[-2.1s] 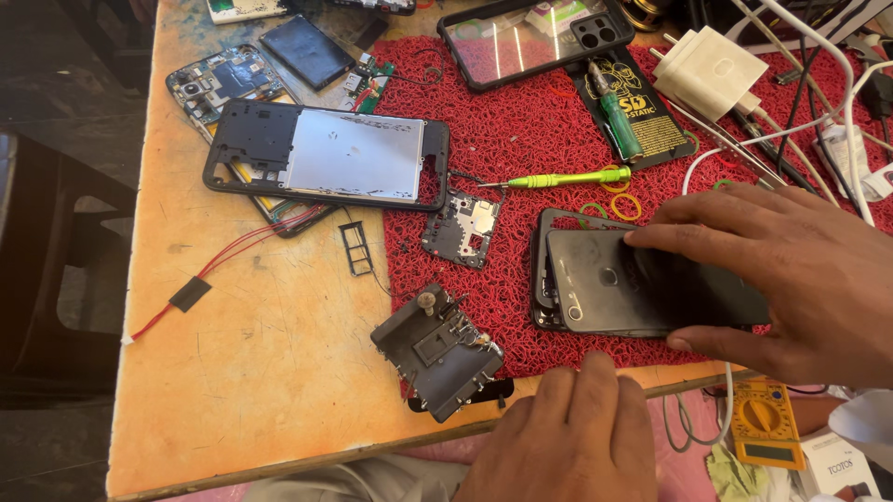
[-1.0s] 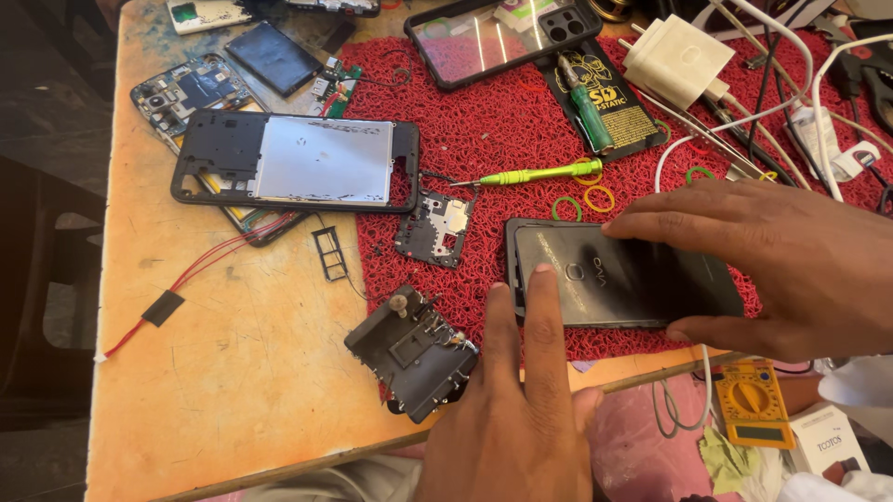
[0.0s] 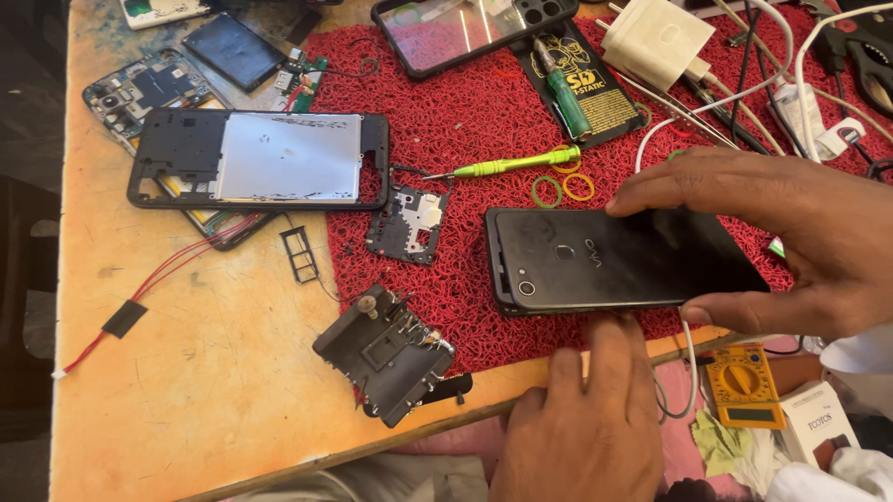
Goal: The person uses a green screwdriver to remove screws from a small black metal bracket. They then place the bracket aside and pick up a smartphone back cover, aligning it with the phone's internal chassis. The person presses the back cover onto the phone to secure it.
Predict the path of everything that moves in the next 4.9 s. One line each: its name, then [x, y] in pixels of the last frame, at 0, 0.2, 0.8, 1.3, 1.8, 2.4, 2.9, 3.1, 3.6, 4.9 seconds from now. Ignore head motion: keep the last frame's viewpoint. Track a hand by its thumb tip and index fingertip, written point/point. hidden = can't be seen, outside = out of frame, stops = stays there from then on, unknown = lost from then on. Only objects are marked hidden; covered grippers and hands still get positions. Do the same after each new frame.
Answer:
black Vivo phone back cover: [628, 258] [625, 260] [616, 257] [611, 255] [605, 262] [621, 244] [611, 246] [620, 234] [623, 211] [609, 194]
left hand: [634, 397]/[620, 313] [617, 376]/[620, 299] [608, 465]/[597, 398] [507, 314]/[554, 123] [533, 337]/[547, 135] [547, 306]/[535, 134] [536, 341]/[532, 141] [536, 342]/[522, 135] [524, 332]/[506, 223] [558, 336]/[549, 190]
right hand: [696, 315]/[619, 207] [696, 317]/[620, 205] [670, 311]/[617, 215] [668, 320]/[616, 219] [665, 320]/[609, 214] [680, 309]/[640, 191] [681, 296]/[641, 199] [694, 274]/[649, 205] [689, 233]/[657, 193] [718, 272]/[697, 232]

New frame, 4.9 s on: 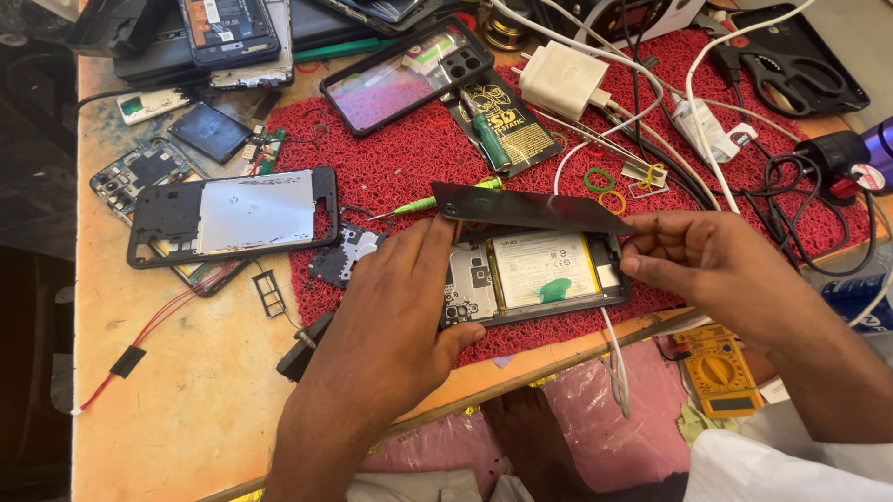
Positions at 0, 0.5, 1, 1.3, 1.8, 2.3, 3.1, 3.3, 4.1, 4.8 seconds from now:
black Vivo phone back cover: [530, 209] [532, 210] [525, 215] [525, 214] [524, 216] [510, 221] [513, 225] [513, 225] [520, 229] [530, 253]
smartphone chassis with battery and screen: [530, 273] [537, 275] [538, 282] [540, 280] [538, 281] [530, 282] [528, 285] [527, 287] [538, 286] [536, 293]
left hand: [478, 335]/[448, 213] [478, 342]/[450, 225] [448, 262]/[454, 240] [445, 258]/[449, 242] [443, 249]/[451, 258] [439, 257]/[440, 253] [450, 393]/[453, 353] [449, 395]/[452, 357] [448, 321]/[437, 303] [437, 295]/[419, 222]
right hand: [633, 265]/[616, 233] [634, 242]/[618, 236] [635, 234]/[622, 227] [637, 238]/[618, 227] [634, 239]/[620, 227] [628, 286]/[614, 241] [609, 328]/[581, 298] [609, 330]/[579, 305] [560, 280]/[521, 173] [536, 325]/[510, 202]

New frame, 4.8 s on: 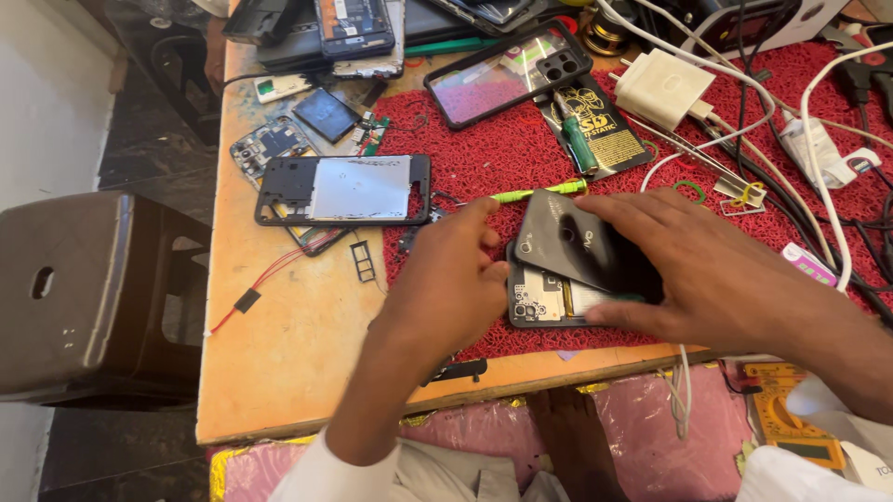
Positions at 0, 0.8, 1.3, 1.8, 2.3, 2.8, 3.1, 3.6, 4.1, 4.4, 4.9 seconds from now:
black Vivo phone back cover: [597, 247] [611, 273] [612, 259] [601, 250] [622, 266] [614, 286] [616, 290] [592, 303] [595, 296] [609, 253] [597, 237]
smartphone chassis with battery and screen: [597, 287] [602, 299] [602, 291] [594, 280] [620, 299] [622, 317] [623, 320] [599, 327] [598, 320] [612, 267] [597, 200]
left hand: [502, 274]/[494, 205] [524, 256]/[518, 239] [522, 248]/[520, 250] [520, 254]/[538, 272] [563, 314]/[582, 318] [570, 363]/[583, 372] [560, 355]/[581, 380] [522, 371]/[549, 360] [509, 343]/[549, 341] [527, 299]/[551, 282] [537, 249]/[535, 221]
right hand: [594, 315]/[585, 196] [630, 350]/[611, 216] [640, 319]/[617, 214] [632, 306]/[587, 185] [651, 355]/[637, 397] [641, 407]/[653, 446] [644, 406]/[657, 447] [682, 342]/[647, 229] [684, 305]/[616, 207] [658, 155]/[636, 176] [672, 142]/[630, 148]

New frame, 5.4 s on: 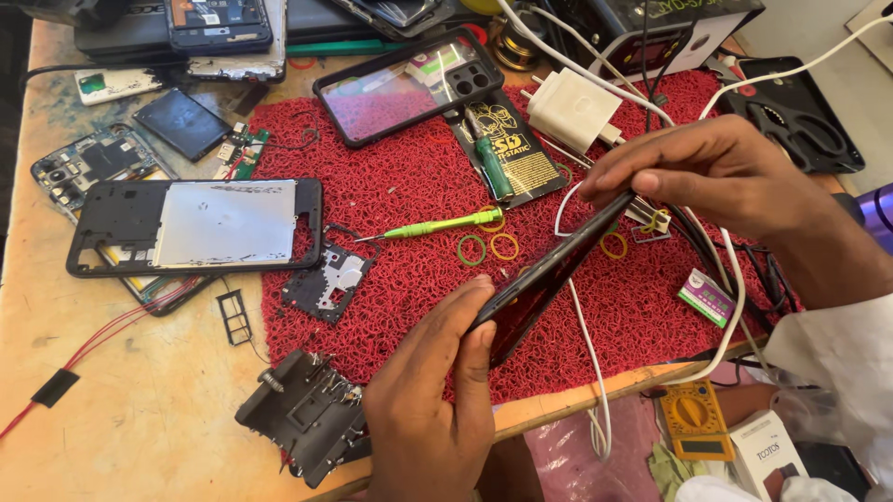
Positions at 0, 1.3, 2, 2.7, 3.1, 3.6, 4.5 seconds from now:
black Vivo phone back cover: [544, 290] [545, 330] [554, 324] [556, 343] [564, 336] [565, 338] [557, 339]
smartphone chassis with battery and screen: [550, 261] [519, 286] [541, 270] [537, 287] [571, 274] [567, 276] [549, 288]
left hand: [484, 322]/[478, 288] [488, 323]/[480, 291] [492, 330]/[488, 297] [499, 337]/[500, 307] [491, 336]/[489, 302] [494, 338]/[494, 308] [496, 341]/[500, 309]
right hand: [642, 189]/[606, 185] [562, 294]/[538, 269] [620, 256]/[601, 231] [566, 320]/[565, 292] [666, 261]/[640, 228] [663, 261]/[657, 242] [617, 291]/[617, 269]

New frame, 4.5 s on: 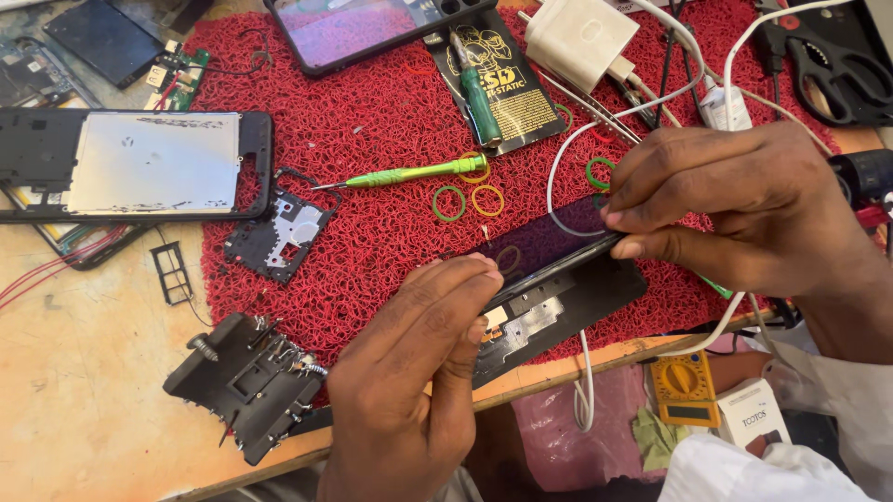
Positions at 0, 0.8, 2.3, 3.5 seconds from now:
black Vivo phone back cover: [553, 310] [529, 319] [570, 313] [566, 232]
smartphone chassis with battery and screen: [547, 250] [512, 254] [556, 261] [566, 247]
left hand: [482, 309]/[488, 273] [476, 320]/[489, 279] [515, 325]/[521, 275] [447, 210]/[457, 182]
right hand: [625, 256]/[627, 230] [553, 302]/[550, 258] [579, 359]/[567, 322] [597, 287]/[512, 170]

